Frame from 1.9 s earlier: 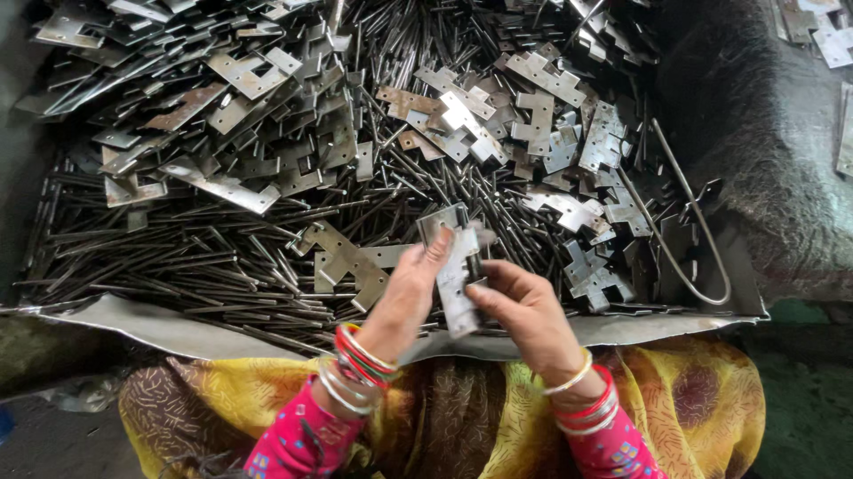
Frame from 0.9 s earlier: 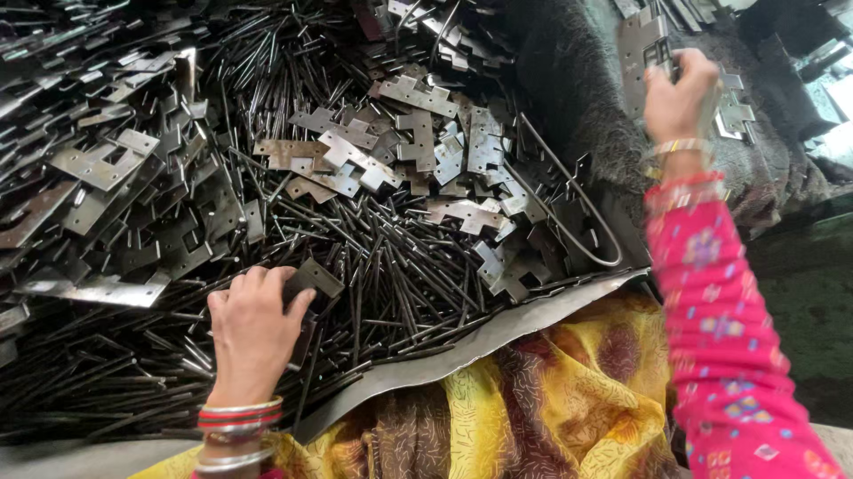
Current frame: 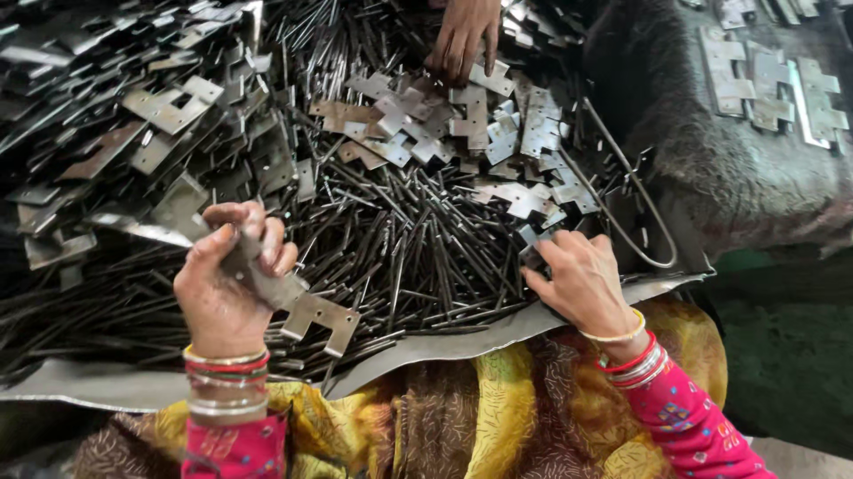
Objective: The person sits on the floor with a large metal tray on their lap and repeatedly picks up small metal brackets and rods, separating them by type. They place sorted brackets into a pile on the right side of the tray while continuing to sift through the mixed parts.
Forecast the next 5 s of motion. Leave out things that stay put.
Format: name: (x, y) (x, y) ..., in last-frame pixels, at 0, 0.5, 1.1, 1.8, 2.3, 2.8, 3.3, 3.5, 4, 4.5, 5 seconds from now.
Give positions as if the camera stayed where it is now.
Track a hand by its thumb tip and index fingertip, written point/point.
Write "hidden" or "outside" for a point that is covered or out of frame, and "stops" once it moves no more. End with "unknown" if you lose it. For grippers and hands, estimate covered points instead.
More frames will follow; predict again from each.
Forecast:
silver hinge leaf: (260, 270) (404, 265) (384, 284) (420, 278) (687, 77) (726, 88) (726, 88) (726, 88) (726, 88) (726, 88) hidden
grey hinge leaf: (537, 246) (521, 241) (442, 247) (445, 274) (725, 64) (757, 90) (757, 90) (757, 90) (757, 90) (757, 90) hidden
brass-tinted hinge leaf: (320, 321) (320, 321) (320, 321) (320, 321) (340, 303) (270, 254) (254, 252) (352, 288) (253, 256) (325, 270) (392, 276)
dark hinge leaf: hidden hidden hidden hidden (563, 256) (563, 256) (536, 254) (543, 264) (513, 249) (400, 237) (418, 265)
steel hinge pin: hidden hidden hidden hidden hidden hidden hidden hidden (346, 308) (364, 261) (413, 248)
left hand: (235, 224)/(253, 206) (406, 283)/(388, 277) (392, 258)/(418, 248) (367, 281)/(363, 268) (317, 311)/(313, 283) (237, 238)/(256, 236) (310, 264)/(300, 258) (366, 310)/(341, 301) (313, 260)/(326, 259) (325, 237)/(358, 226) (377, 243)/(417, 232)
right hand: (526, 271)/(542, 259) (513, 246)/(529, 228) (454, 260)/(461, 226) (457, 285)/(447, 271) (703, 90)/(707, 84) (637, 167)/(652, 150) (535, 275)/(554, 253) (545, 274)/(555, 260) (544, 260)/(552, 243) (419, 298)/(424, 271) (425, 297)/(417, 280)

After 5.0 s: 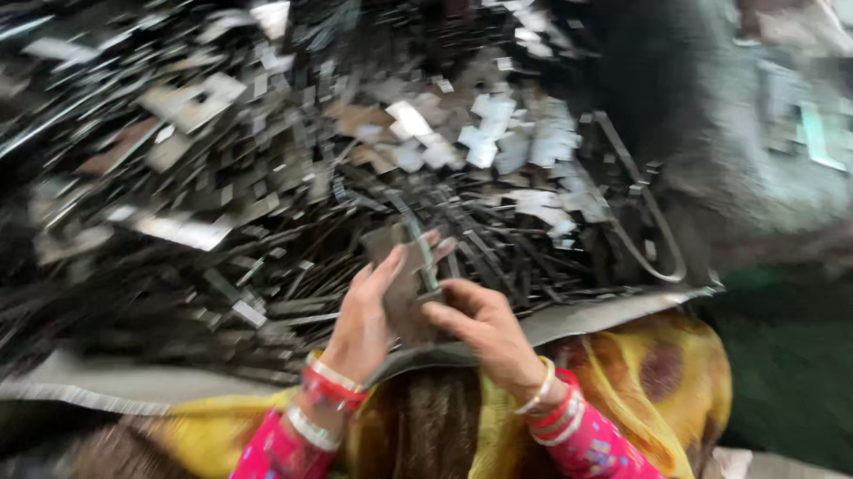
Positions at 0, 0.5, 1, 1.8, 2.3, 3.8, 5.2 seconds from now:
U-shaped metal rod: (637, 206) (637, 206) (637, 206) (553, 164) (162, 114) (262, 279) (326, 243)
brass-tinted hinge leaf: (403, 282) (756, 78) (750, 83) hidden hidden hidden hidden
dark hinge leaf: (426, 273) (780, 74) (765, 88) hidden hidden hidden hidden
steel hinge pin: (421, 255) (778, 63) hidden hidden hidden hidden hidden
left hand: (386, 249)/(425, 240) (409, 251)/(416, 244) (408, 250)/(414, 244) (76, 308)/(63, 301) (99, 289)/(52, 281) (65, 304)/(1, 282) (49, 309)/(43, 296)
right hand: (432, 304)/(423, 287) (754, 96)/(762, 94) (620, 230)/(653, 195) (566, 214)/(602, 169) (242, 130)/(231, 86) (381, 274)/(324, 218) (414, 270)/(392, 213)

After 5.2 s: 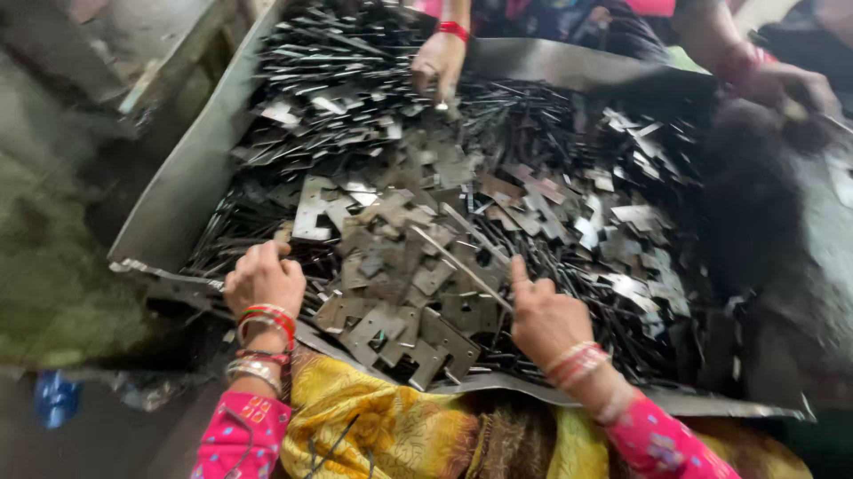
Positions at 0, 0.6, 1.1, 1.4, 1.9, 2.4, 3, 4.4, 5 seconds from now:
U-shaped metal rod: (473, 263) (497, 274) (659, 260) (674, 248) (582, 290) (689, 258) (603, 288) (683, 332) (707, 329)
left hand: (282, 260)/(280, 252) (496, 307)/(509, 294) (588, 276)/(594, 244) (638, 255)/(640, 225) (513, 307)/(535, 267) (651, 260)/(634, 247) (528, 290)/(561, 257) (653, 328)/(680, 310) (538, 260)/(570, 239)
right hand: (526, 309)/(520, 260) (518, 330)/(499, 333) (699, 342)/(706, 354) (702, 348)/(709, 356) (709, 348)/(714, 363) (718, 349)/(723, 357) (713, 353)/(720, 361) (740, 369)/(740, 371) (734, 361)/(734, 371)

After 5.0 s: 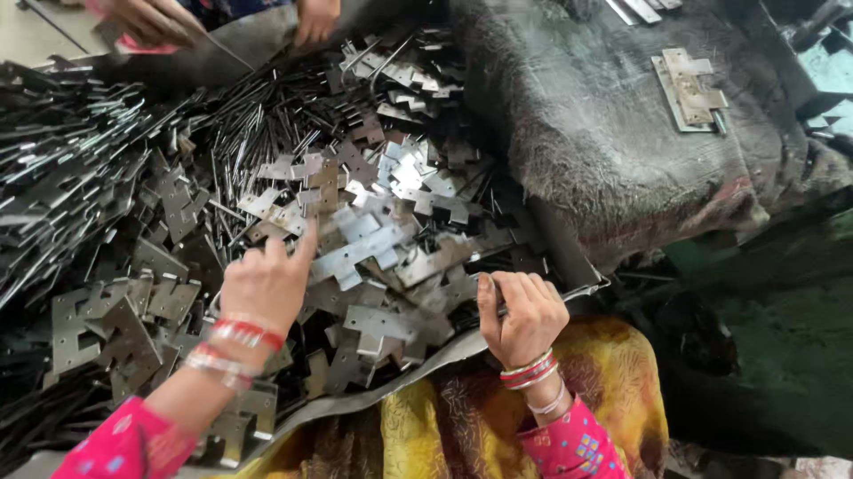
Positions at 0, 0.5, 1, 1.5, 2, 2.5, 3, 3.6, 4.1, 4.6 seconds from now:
U-shaped metal rod: (456, 249) (459, 243) (429, 307) stops
steel hinge leaf: hidden hidden hidden hidden (227, 293) (95, 315) (14, 336) (216, 262) (131, 301) (155, 354)
tarnished hinge leaf: hidden hidden hidden (367, 311) (365, 316) (378, 326) (389, 298) (362, 327) (372, 315) (266, 329)
left hand: (288, 263)/(308, 221) (453, 284)/(422, 227) (251, 322)/(239, 301) (196, 356)/(173, 334) (240, 329)/(232, 284) (23, 321)/outside (54, 353)/(48, 304) (214, 287)/(201, 278) (86, 278)/(82, 278) (146, 331)/(173, 312)
right hand: (485, 272)/(493, 279) (485, 277)/(490, 271) (459, 263)/(471, 266) (374, 328)/(380, 300) (374, 327)/(388, 305) (383, 335)/(390, 309) (392, 329)/(399, 310) (373, 344)/(379, 322) (384, 336)/(393, 316) (256, 316)/(267, 293)

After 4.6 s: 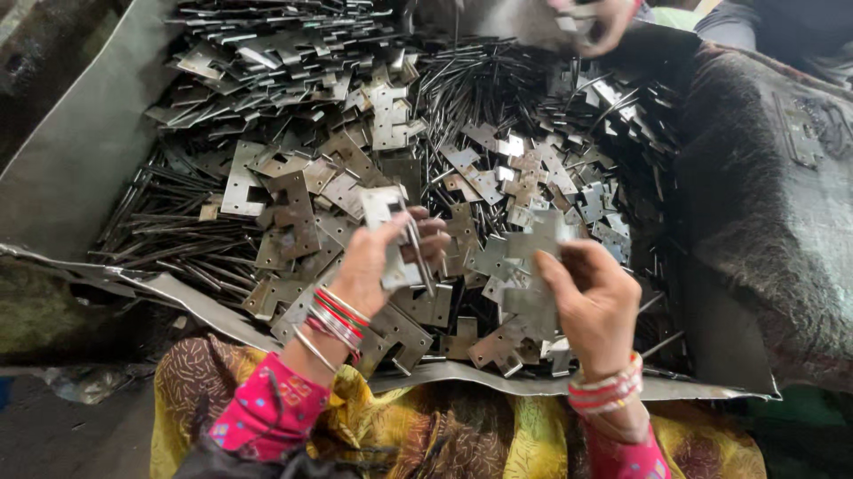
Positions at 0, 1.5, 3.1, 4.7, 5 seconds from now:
tarnished hinge leaf: hidden (434, 186) (394, 215) (799, 130) (799, 130)
dark hinge leaf: hidden hidden (551, 253) (812, 132) (812, 132)
shiny hinge leaf: hidden hidden hidden (397, 220) (422, 232)
left hand: (402, 218)/(422, 215) (446, 191)/(434, 170) (414, 197)/(424, 197) (384, 191)/(377, 195) (363, 169)/(387, 186)
right hand: (542, 259)/(551, 246) (718, 207)/(736, 201) (567, 234)/(560, 232) unknown

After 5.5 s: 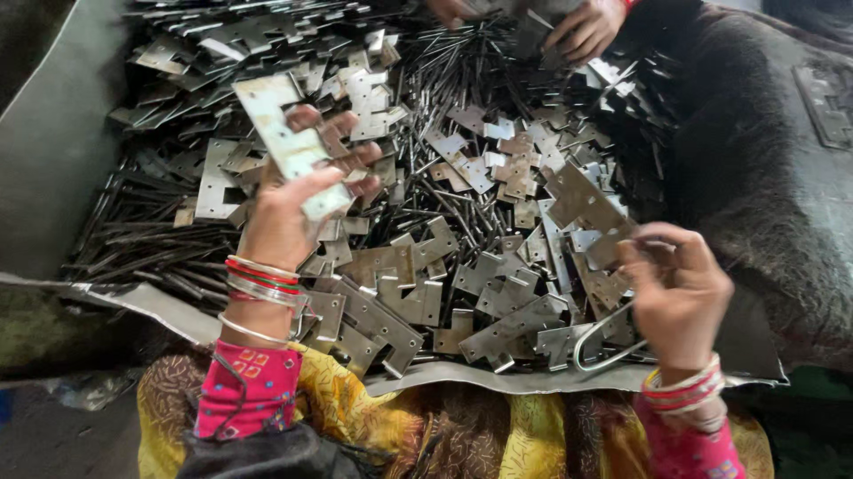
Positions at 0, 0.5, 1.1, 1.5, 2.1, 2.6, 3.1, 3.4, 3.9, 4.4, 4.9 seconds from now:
shiny hinge leaf: (293, 146) (455, 188) (466, 196) (383, 192) (452, 264) (804, 186) (798, 95) (798, 95) (798, 95) hidden hidden
brownish hinge leaf: (589, 213) (591, 251) (585, 253) (611, 241) (472, 267) (834, 174) (811, 99) (811, 99) (811, 99) hidden hidden
steel hinge pin: hidden hidden hidden (411, 207) (467, 254) hidden hidden hidden hidden hidden hidden
dull steel hinge leaf: hidden hidden hidden hidden hidden (381, 258) (400, 268) (350, 192) (459, 198) (369, 123) (436, 252)
grey hinge leaf: hidden hidden hidden hidden (493, 276) (493, 276) (493, 276) (484, 272) (543, 250) (545, 274) (461, 267)
left hand: (336, 173)/(326, 127) (432, 187)/(442, 179) (446, 196)/(452, 191) (408, 177)/(420, 171) (450, 233)/(478, 232) (380, 259)/(377, 241) (397, 272)/(388, 251) (348, 185)/(357, 183) (459, 212)/(449, 199) (405, 131)/(413, 135) (401, 208)/(451, 225)
right hand: (627, 249)/(636, 231) (596, 281)/(608, 266) (592, 282)/(602, 272) (610, 276)/(615, 262) (482, 302)/(487, 269) (777, 222)/(795, 209) (704, 229)/(738, 203) (470, 295)/(473, 253) (568, 269)/(586, 259) (581, 300)/(588, 288) (469, 308)/(481, 278)

